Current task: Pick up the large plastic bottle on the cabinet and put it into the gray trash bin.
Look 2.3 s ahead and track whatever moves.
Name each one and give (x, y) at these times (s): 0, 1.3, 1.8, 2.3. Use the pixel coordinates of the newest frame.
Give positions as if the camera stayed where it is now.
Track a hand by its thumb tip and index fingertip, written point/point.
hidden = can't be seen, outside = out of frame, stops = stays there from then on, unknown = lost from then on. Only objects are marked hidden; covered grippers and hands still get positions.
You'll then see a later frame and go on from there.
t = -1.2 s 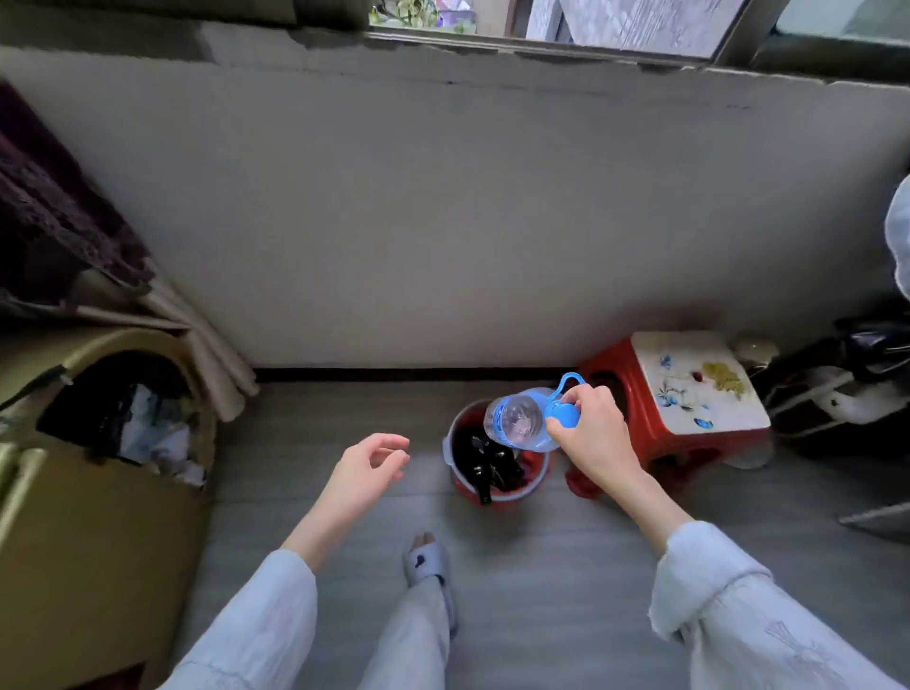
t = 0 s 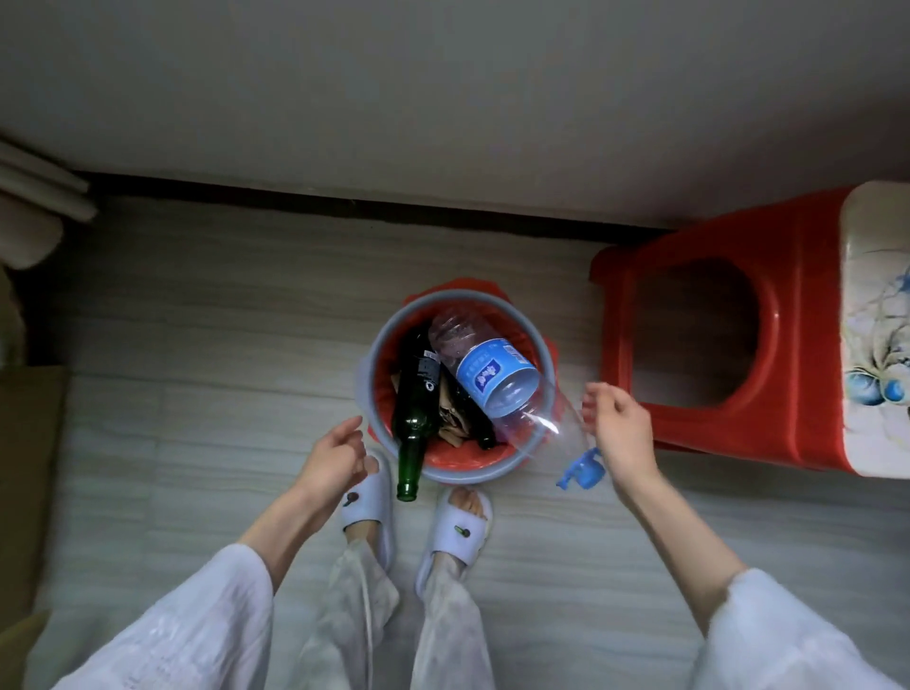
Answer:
large clear plastic bottle with blue cap and label: (512, 393) (491, 344) (485, 367) (471, 294)
gray trash bin with red liner: (458, 386) (439, 348) (435, 360) (424, 287)
left hand: (358, 450)/(362, 420) (342, 357)/(348, 341) (334, 362)/(351, 343) (325, 292)/(341, 272)
right hand: (594, 387)/(577, 390) (550, 313)/(529, 325) (547, 330)/(525, 348) (539, 274)/(512, 283)

